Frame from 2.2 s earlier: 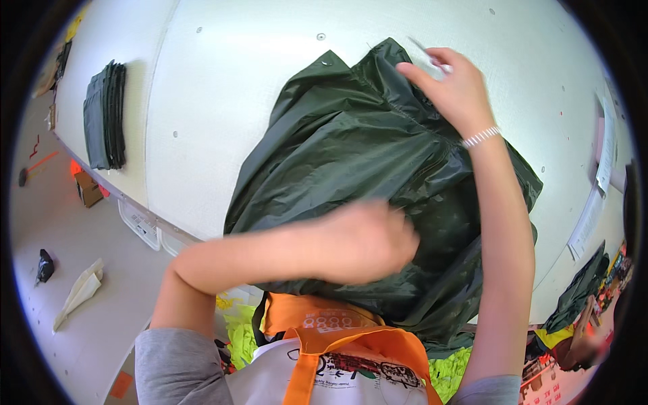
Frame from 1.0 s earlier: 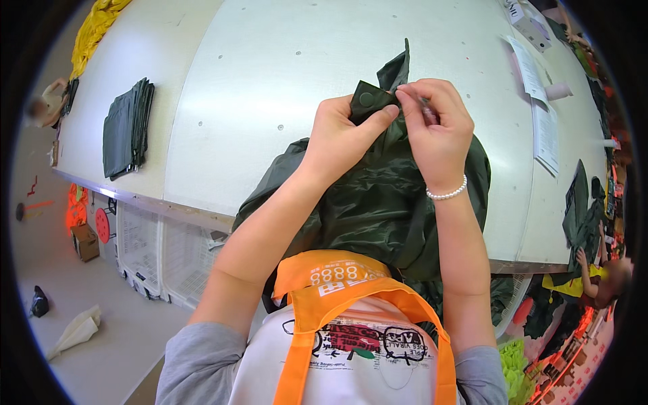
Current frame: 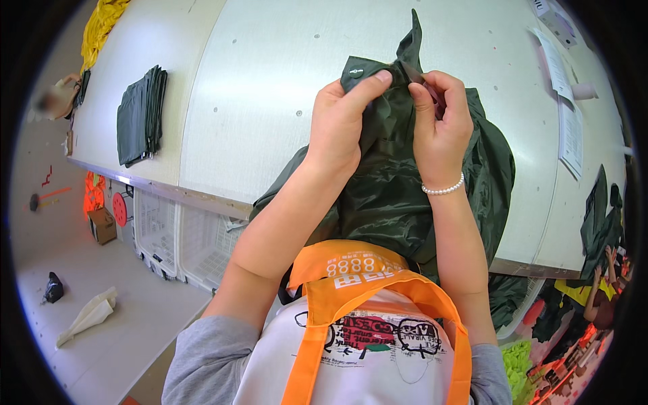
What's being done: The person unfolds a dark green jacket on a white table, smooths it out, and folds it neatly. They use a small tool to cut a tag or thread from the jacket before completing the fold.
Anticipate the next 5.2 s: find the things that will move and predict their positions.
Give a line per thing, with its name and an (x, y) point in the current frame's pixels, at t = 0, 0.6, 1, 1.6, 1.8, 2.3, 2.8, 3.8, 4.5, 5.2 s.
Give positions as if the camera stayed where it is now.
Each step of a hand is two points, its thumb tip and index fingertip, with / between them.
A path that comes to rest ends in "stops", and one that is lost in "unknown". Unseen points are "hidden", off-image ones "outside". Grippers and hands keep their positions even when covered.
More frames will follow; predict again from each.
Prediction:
dark green jacket: (390, 182) (393, 187) (398, 191) (398, 191) (401, 189) (401, 190) (404, 199) (408, 201) (417, 169) (444, 156)
small thread snips: (429, 91) (445, 89) (438, 102) (436, 98) (431, 93) (441, 92) (465, 110) (454, 125) (485, 147) (518, 128)
left hand: (382, 73)/(388, 80) (385, 79)/(391, 87) (387, 75)/(393, 86) (389, 74)/(394, 84) (389, 73)/(396, 85) (391, 92)/(387, 81) (392, 112)/(402, 104) (394, 123)/(413, 111) (326, 61)/(325, 44) (484, 109)/(478, 99)
right hand: (408, 86)/(426, 80) (411, 81)/(413, 85) (419, 102)/(431, 96) (420, 100)/(438, 86) (418, 98)/(435, 84) (418, 90)/(422, 82) (432, 100)/(434, 90) (439, 125)/(452, 112) (477, 143)/(480, 140) (496, 129)/(493, 124)

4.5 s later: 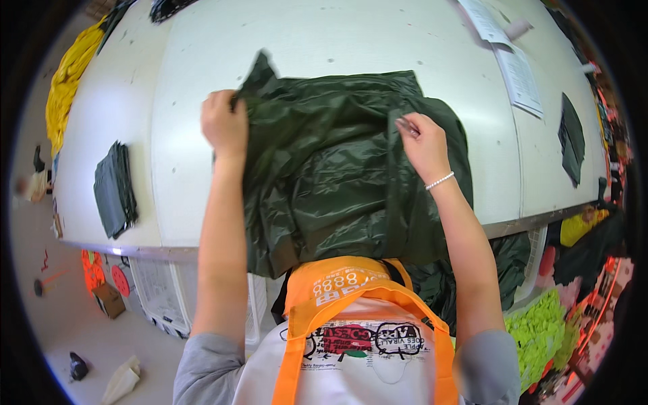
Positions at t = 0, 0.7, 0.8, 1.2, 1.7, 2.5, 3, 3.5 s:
dark green jacket: (344, 172) (383, 149) (384, 146) (398, 132) (398, 129) (397, 127) (391, 124) (369, 147)
small thread snips: (407, 127) (452, 94) (454, 91) (458, 81) (451, 59) (449, 73) (481, 89) (510, 130)
left hand: (242, 103)/(235, 90) (412, 89)/(405, 81) (413, 85)/(409, 80) (428, 83)/(423, 82) (425, 80)/(421, 75) (426, 86)/(433, 80) (400, 87)/(390, 67) (400, 136)/(372, 131)
right hand: (404, 125)/(407, 121) (432, 104)/(429, 100) (434, 100)/(430, 97) (439, 89)/(434, 85) (434, 68)/(432, 74) (446, 80)/(451, 91) (481, 95)/(483, 101) (440, 142)/(439, 134)

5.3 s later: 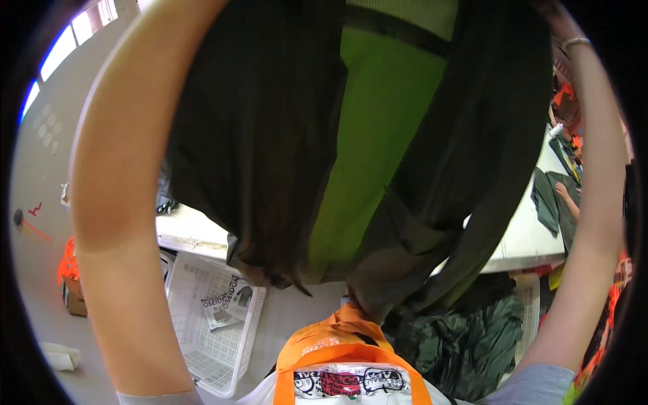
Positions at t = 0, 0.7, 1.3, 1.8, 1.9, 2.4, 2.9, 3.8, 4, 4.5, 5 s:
dark green jacket: (364, 152) (359, 162) (344, 177) (343, 180) (344, 179) (361, 183) (371, 190) (373, 185) (371, 186) (368, 190) (366, 191)
left hand: outside (308, 264)/(291, 241) (304, 224)/(303, 210) (306, 225)/(304, 212) (311, 224)/(303, 209) (336, 240)/(338, 244) (343, 235)/(353, 233) (342, 241)/(349, 243) (353, 239)/(363, 243) (360, 236)/(370, 241) (357, 233)/(365, 236)
right hand: outside (383, 264)/(397, 239) (355, 218)/(358, 217) (317, 229)/(322, 233) (339, 227)/(342, 231) (368, 235)/(378, 223) (429, 234)/(429, 231) (417, 234)/(415, 230) (390, 243)/(390, 239) (380, 246)/(383, 246) (377, 233)/(379, 243)

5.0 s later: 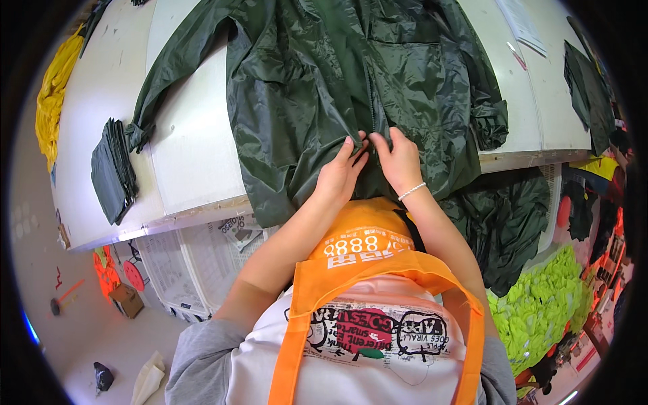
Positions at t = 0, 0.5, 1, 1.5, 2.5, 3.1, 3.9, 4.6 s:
left hand: (349, 138)/(361, 136) (359, 140)/(366, 144) (362, 138)/(367, 142) (349, 146)/(356, 149) (354, 158)/(368, 162) (355, 160)/(362, 160) (369, 157)/(371, 159) (363, 158)/(365, 158)
right hand: (380, 132)/(384, 143) (370, 136)/(376, 145) (374, 152)/(384, 147) (375, 159)/(375, 162) (370, 159)/(375, 160) (367, 154)/(372, 158) (375, 165)/(374, 167) (379, 165)/(379, 164)

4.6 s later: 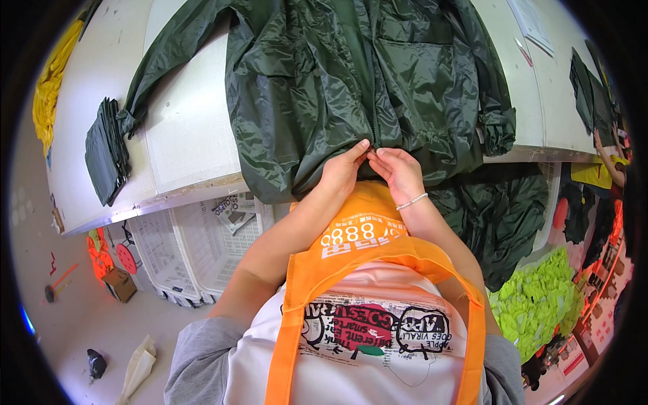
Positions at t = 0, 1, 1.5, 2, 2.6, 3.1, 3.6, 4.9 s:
dark green jacket: (352, 81) (346, 66) (343, 59) (329, 49) (332, 35) (329, 39) (334, 51) (332, 55)
left hand: (364, 143)/(366, 144) (368, 201)/(356, 197) (372, 226)/(354, 224) outside outside (313, 0)/outside (321, 13)/outside (327, 13)/(327, 22)
right hand: (381, 151)/(381, 150) (350, 20)/(344, 20) outside outside outside (333, 8)/(339, 1) (345, 20)/(346, 16) (334, 15)/(334, 13)

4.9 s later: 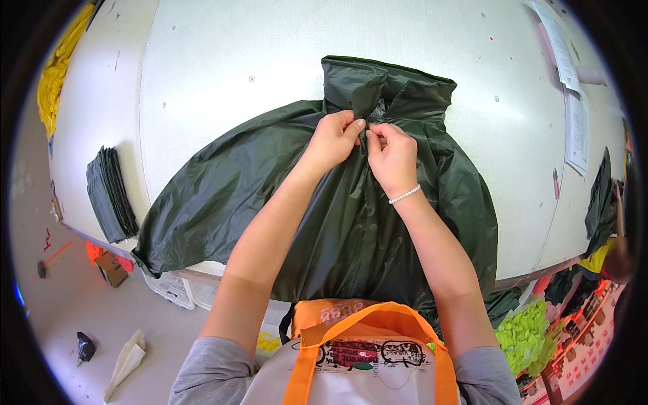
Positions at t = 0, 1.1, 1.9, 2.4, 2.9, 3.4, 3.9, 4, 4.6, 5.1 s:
dark green jacket: (354, 197) (371, 214) (383, 167) (382, 152) (383, 154) (381, 169) (384, 189) (384, 191) (387, 191) (373, 180)
left hand: (362, 122)/(359, 132) (230, 128)/(207, 110) (317, 123)/(301, 110) (378, 108)/(366, 120) (385, 103)/(377, 119) (378, 213)/(355, 223) (381, 201)/(372, 214) (381, 200)/(373, 214) (296, 252)/(280, 233) (276, 185)/(253, 165)
right hand: (370, 132)/(371, 129) (533, 156)/(539, 147) (425, 139)/(442, 119) (395, 122)/(394, 113) (376, 117)/(383, 111) (382, 145)/(397, 133) (387, 217)/(388, 209) (384, 217)/(385, 209) (426, 251)/(448, 232) (456, 182)/(482, 164)

